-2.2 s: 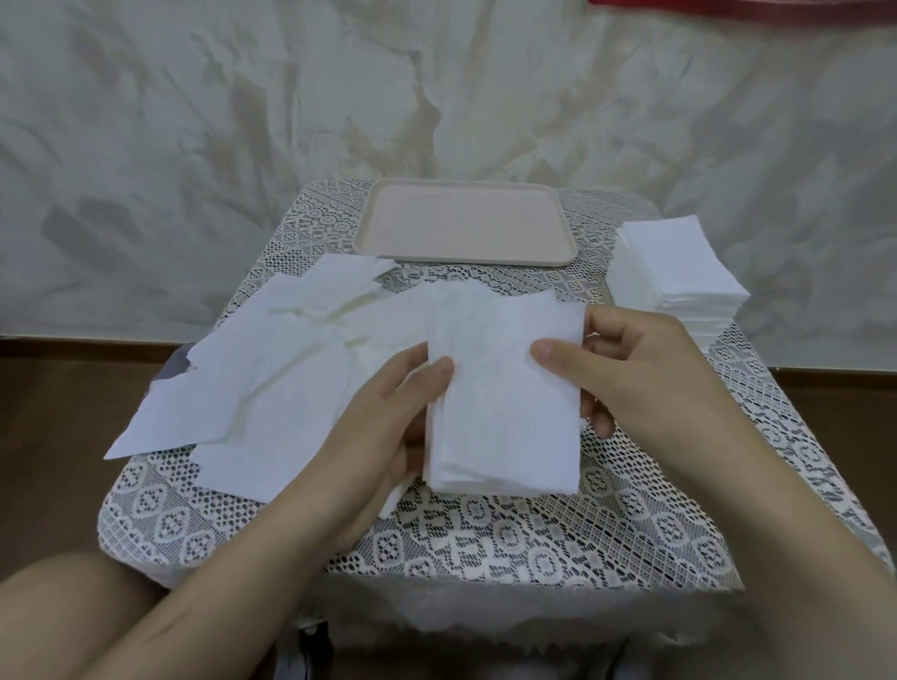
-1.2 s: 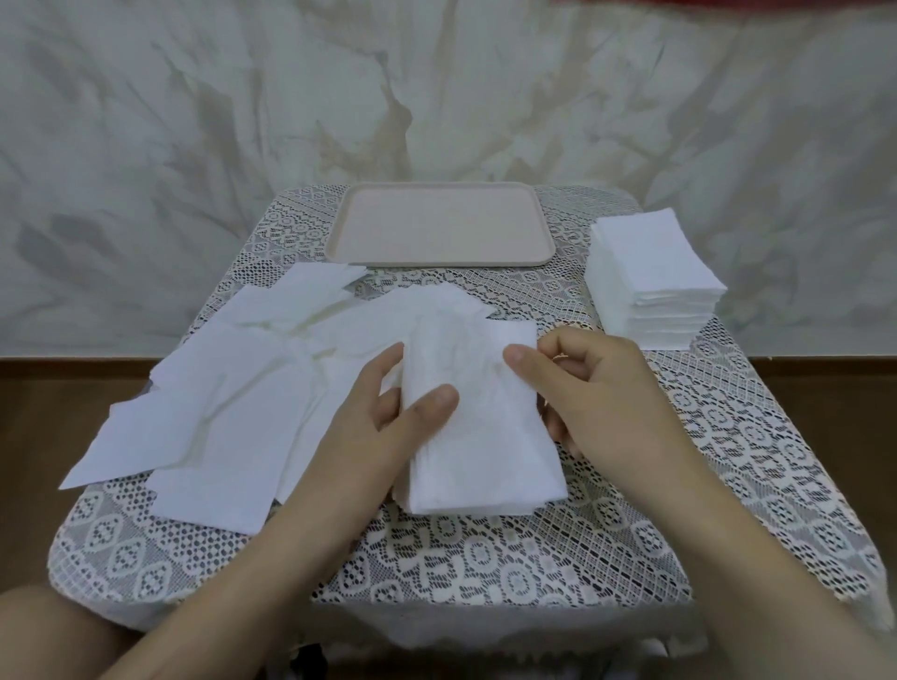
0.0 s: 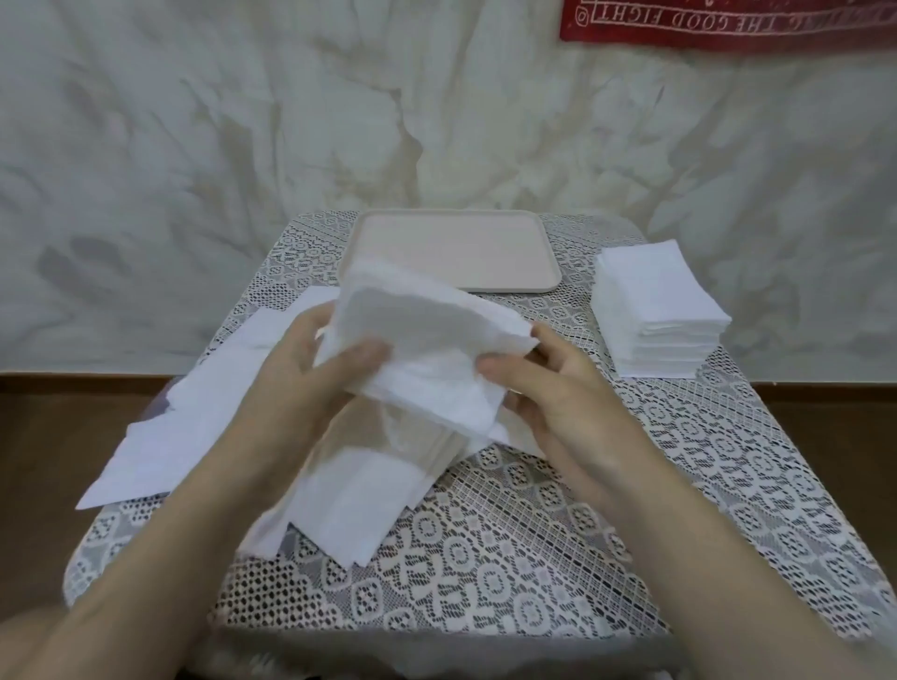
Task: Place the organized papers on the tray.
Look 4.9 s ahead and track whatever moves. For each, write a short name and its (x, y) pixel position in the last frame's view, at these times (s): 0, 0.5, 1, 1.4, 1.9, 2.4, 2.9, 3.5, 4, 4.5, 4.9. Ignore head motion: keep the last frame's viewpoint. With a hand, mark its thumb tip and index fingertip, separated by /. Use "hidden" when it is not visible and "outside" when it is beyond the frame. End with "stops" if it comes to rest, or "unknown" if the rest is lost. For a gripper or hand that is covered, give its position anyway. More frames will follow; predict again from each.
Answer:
hand-sized stack of white paper tissues: (428, 351) (390, 351) (401, 361) (452, 485) (422, 406) (398, 385) (363, 378) (376, 385) (382, 386) (386, 400) (386, 395)
few loose white paper tissues: (516, 432) (516, 432) (516, 432) (516, 432) (516, 432) (502, 422) (493, 416) (523, 444) (516, 443) (526, 440) (508, 421)
left hand: (389, 357)/(375, 314) (387, 390)/(353, 320) (361, 353)/(366, 314) (425, 435)/(440, 396) (418, 359)/(426, 355) (394, 373)/(390, 340) (352, 362)/(365, 352) (365, 370)/(375, 352) (362, 364)/(380, 357) (376, 392)/(380, 359) (379, 394)/(379, 356)
right hand: (468, 373)/(482, 340) (415, 376)/(431, 298) (436, 391)/(439, 342) (457, 450)/(434, 415) (437, 383)/(434, 370) (463, 371)/(447, 390) (488, 390)/(492, 376) (532, 390)/(544, 417) (519, 414)/(549, 424) (533, 425)/(530, 424) (512, 411)/(518, 405)

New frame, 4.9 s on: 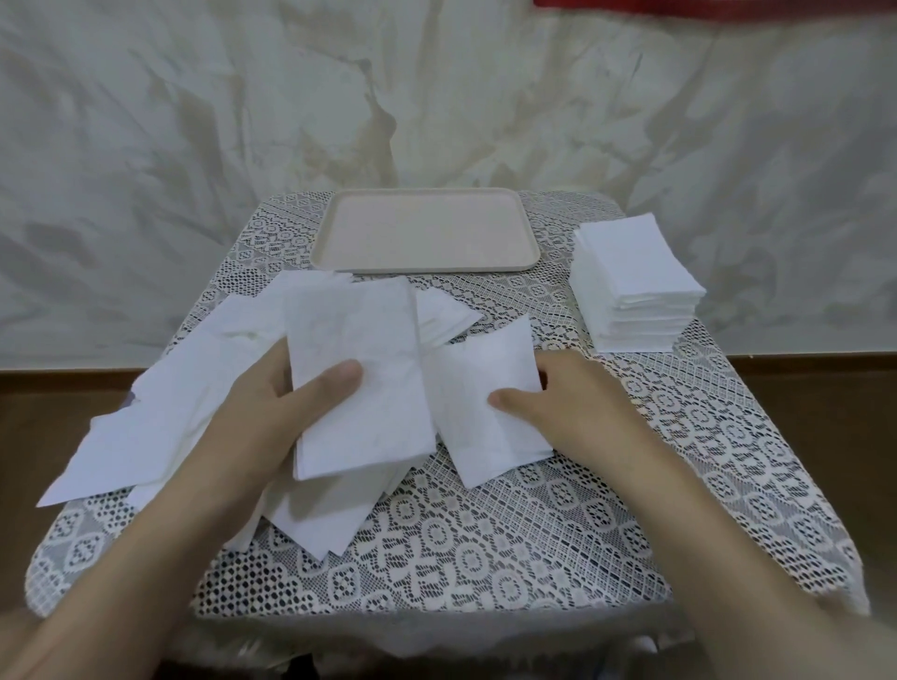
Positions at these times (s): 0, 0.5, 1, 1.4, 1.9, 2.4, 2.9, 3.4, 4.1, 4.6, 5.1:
hand-sized stack of white paper tissues: (360, 377) (364, 378) (365, 378) (362, 379) (365, 384) (369, 385) (416, 389) (443, 397) (508, 434) (520, 446) (511, 456)
few loose white paper tissues: (486, 400) (505, 392) (510, 384) (481, 340) (425, 362) (408, 365) hidden hidden hidden hidden hidden
left hand: (350, 375)/(353, 337) (339, 351)/(348, 332) (349, 360)/(351, 333) (354, 347)/(344, 314) (337, 350)/(335, 307) (337, 351)/(334, 305) (365, 371)/(357, 311) (394, 386)/(387, 326) (484, 480)/(447, 371) (527, 539)/(471, 388) (491, 527)/(459, 390)
right hand: (493, 391)/(499, 385) (519, 377)/(529, 378) (518, 373)/(513, 372) (488, 333)/(483, 325) (430, 360)/(426, 358) (430, 353)/(416, 333) (446, 350)/(472, 384) (463, 363)/(466, 356) (539, 422)/(543, 305) (522, 524)/(538, 391) (515, 535)/(538, 403)

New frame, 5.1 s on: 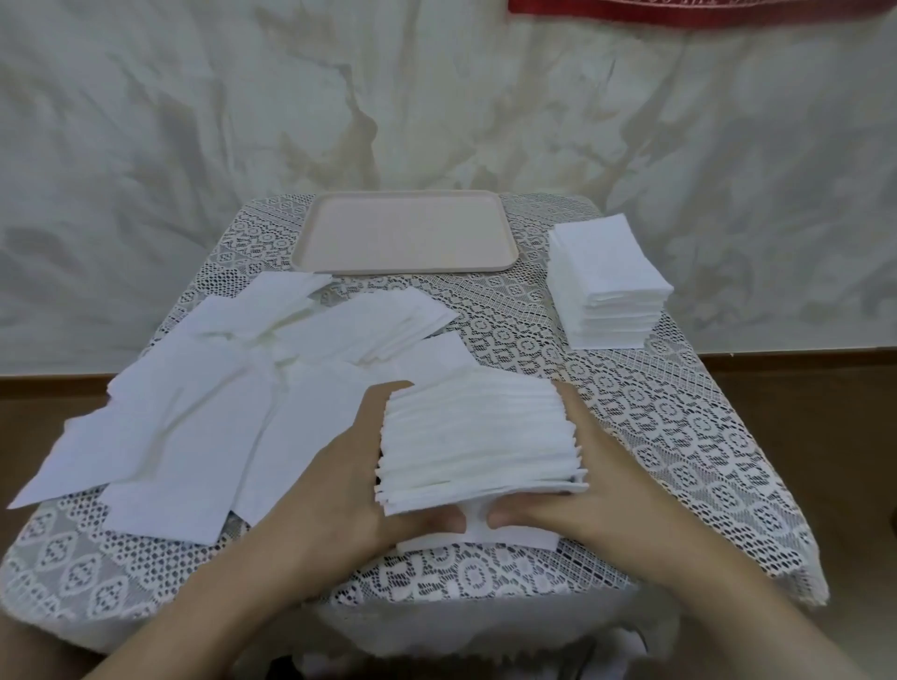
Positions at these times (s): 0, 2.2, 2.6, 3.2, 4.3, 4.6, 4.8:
hand-sized stack of white paper tissues: (479, 449) (378, 427) (383, 428) (379, 422) (402, 420) stops
left hand: (461, 518)/(430, 385) (292, 341)/(359, 379) unknown
right hand: (482, 524)/(504, 396) (374, 380)/(375, 356) (425, 331)/(408, 315) (421, 349)/(413, 320) (431, 336)/(437, 352) (415, 336)/(436, 343) (434, 354)/(460, 383)

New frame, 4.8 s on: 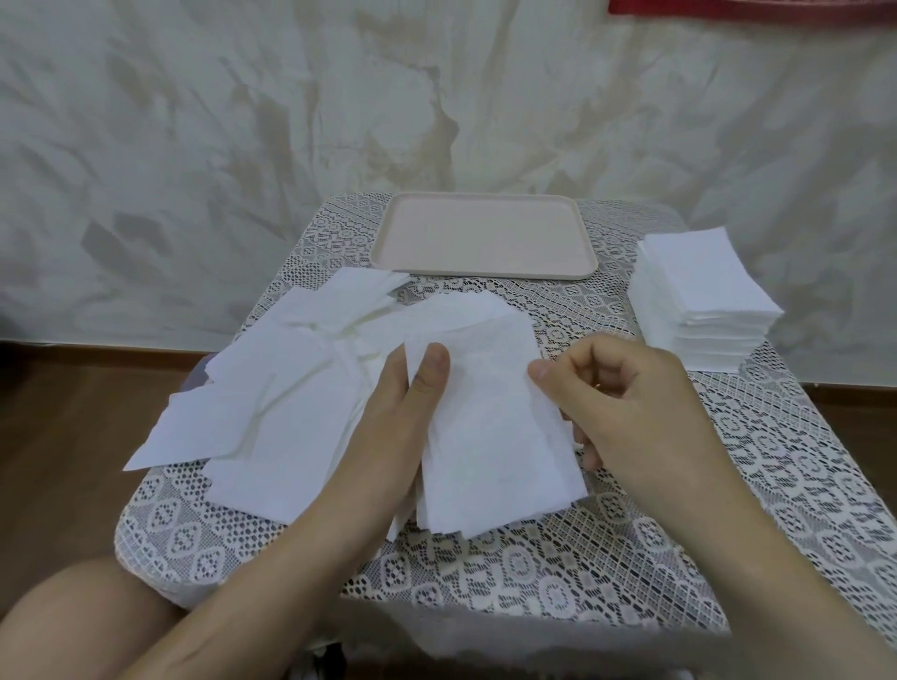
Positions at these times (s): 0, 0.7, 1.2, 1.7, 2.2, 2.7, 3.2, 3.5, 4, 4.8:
hand-sized stack of white paper tissues: (491, 425) (488, 429) (479, 436) (443, 412) (393, 375) (365, 365) (376, 367) (392, 376) (385, 379) (387, 386)
few loose white paper tissues: hidden hidden hidden hidden (522, 404) (502, 396) (523, 381) (538, 375) (526, 423) (531, 414)
few loose white paper tissues: hidden hidden hidden hidden hidden (378, 486) (465, 441) (483, 439) stops
left hand: (437, 346)/(452, 328) (462, 372)/(462, 339) (457, 371)/(448, 308) (436, 383)/(442, 355) (379, 345)/(395, 335) (351, 328)/(363, 336) (373, 340)/(386, 344) (391, 350)/(397, 347) (374, 345)/(395, 358) (376, 352)/(396, 364)
right hand: (532, 365)/(557, 397) (527, 374)/(543, 394) (499, 369)/(462, 365) (461, 369)/(447, 371) (526, 390)/(553, 381) (504, 382)/(499, 379) (508, 386)/(516, 381) (545, 354)/(551, 360) (517, 395)/(534, 394) (529, 383)/(544, 389)

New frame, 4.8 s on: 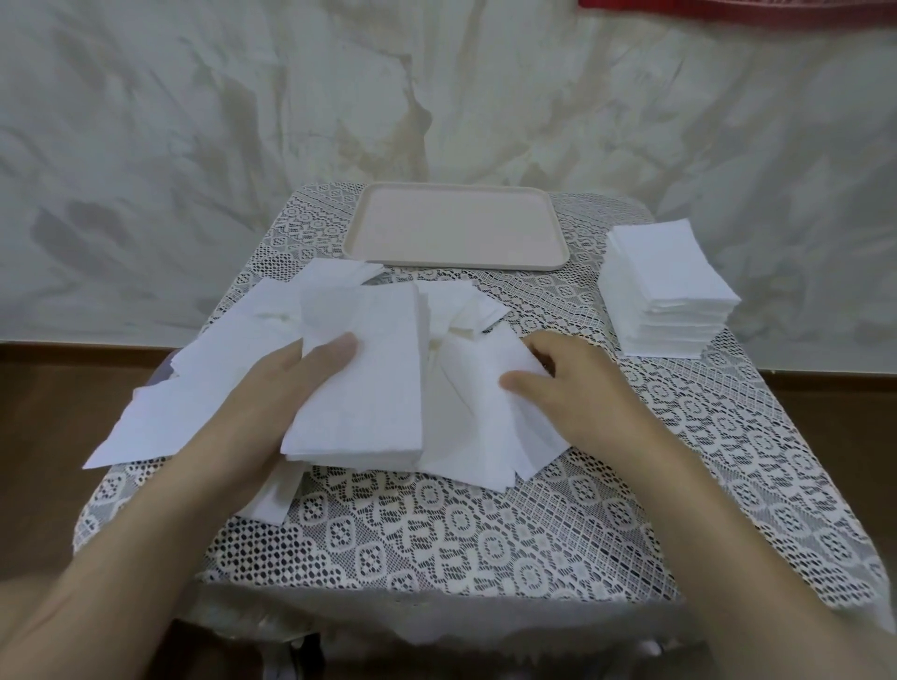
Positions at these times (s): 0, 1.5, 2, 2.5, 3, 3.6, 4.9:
hand-sized stack of white paper tissues: (360, 376) (355, 370) (350, 372) (346, 374) (388, 368) (417, 389) (448, 387)
few loose white paper tissues: (505, 401) (501, 422) (506, 402) (532, 382) (571, 319) (479, 359) hidden
left hand: (348, 341)/(370, 353) (342, 334)/(352, 317) unknown
right hand: (502, 371)/(517, 377) (507, 397)/(515, 396) (510, 380)/(516, 379) (530, 361)/(525, 350) (588, 291)/(575, 279) (497, 335)/(494, 333) (507, 346)/(525, 358)

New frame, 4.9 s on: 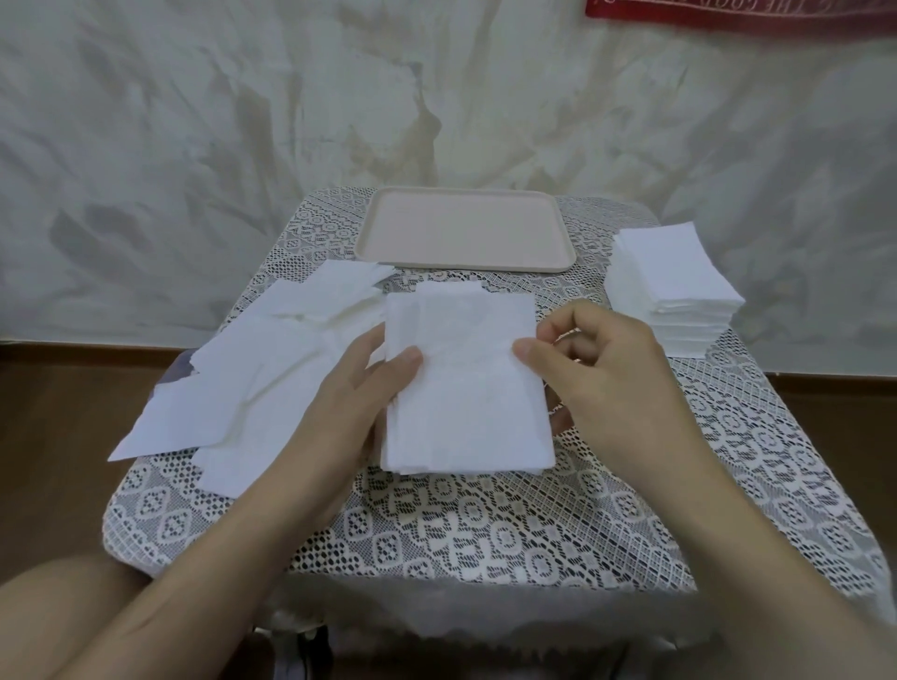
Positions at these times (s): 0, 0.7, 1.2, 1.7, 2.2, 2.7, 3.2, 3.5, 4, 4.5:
hand-sized stack of white paper tissues: (462, 383) (454, 390) (444, 395) (431, 387) (378, 361) (380, 365) (379, 367) (379, 368) stops
few loose white paper tissues: hidden hidden hidden hidden (489, 403) (505, 410) (501, 401) (499, 404) (512, 429) (518, 436)
left hand: (408, 353)/(416, 321) (429, 364)/(423, 334) (419, 365)/(415, 340) (406, 359)/(425, 329) (367, 340)/(379, 322) (367, 345)/(375, 328) (370, 343)/(370, 330) (381, 348)/(375, 332) (377, 345)/(386, 326) (374, 347)/(388, 334)
right hand: (520, 343)/(538, 355) (497, 354)/(512, 371) (477, 375)/(501, 364) (450, 379)/(449, 361) (524, 385)/(544, 374) (526, 366)/(535, 355) (506, 371)/(523, 379) (508, 371)/(525, 385) (519, 388)/(555, 398) (508, 404)/(535, 404)

